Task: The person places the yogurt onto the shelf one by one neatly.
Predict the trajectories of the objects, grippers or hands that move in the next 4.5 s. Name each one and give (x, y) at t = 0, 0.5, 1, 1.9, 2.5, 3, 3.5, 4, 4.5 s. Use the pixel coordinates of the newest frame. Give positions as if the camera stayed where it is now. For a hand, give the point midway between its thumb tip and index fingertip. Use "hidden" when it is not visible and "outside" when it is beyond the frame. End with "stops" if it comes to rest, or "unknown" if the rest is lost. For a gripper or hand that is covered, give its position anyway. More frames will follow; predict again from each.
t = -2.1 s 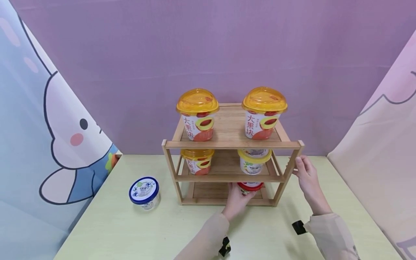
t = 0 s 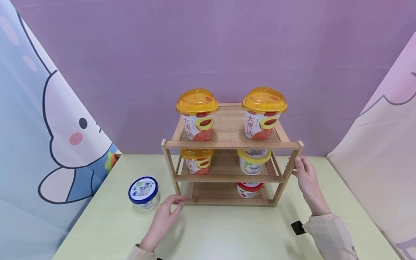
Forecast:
left hand: (182, 202) (157, 200) (147, 197) (148, 198) (152, 196) (147, 190) stops

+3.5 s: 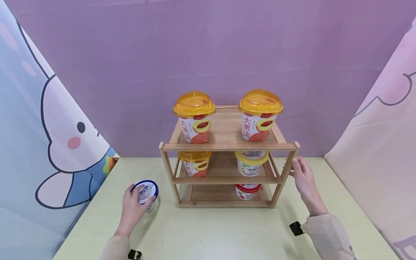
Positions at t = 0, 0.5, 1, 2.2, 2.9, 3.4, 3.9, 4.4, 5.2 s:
blue-rimmed yogurt cup: (146, 196) (145, 196) (145, 197) (151, 200) (157, 207) (174, 208) (190, 205) (198, 201) (200, 196)
left hand: (146, 193) (147, 193) (147, 194) (154, 201) (161, 209) (179, 212) (194, 209) (201, 204) (202, 192)

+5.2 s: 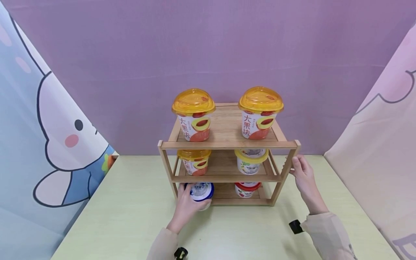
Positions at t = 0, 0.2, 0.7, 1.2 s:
left hand: (201, 191) (200, 186) (201, 180) (201, 178)

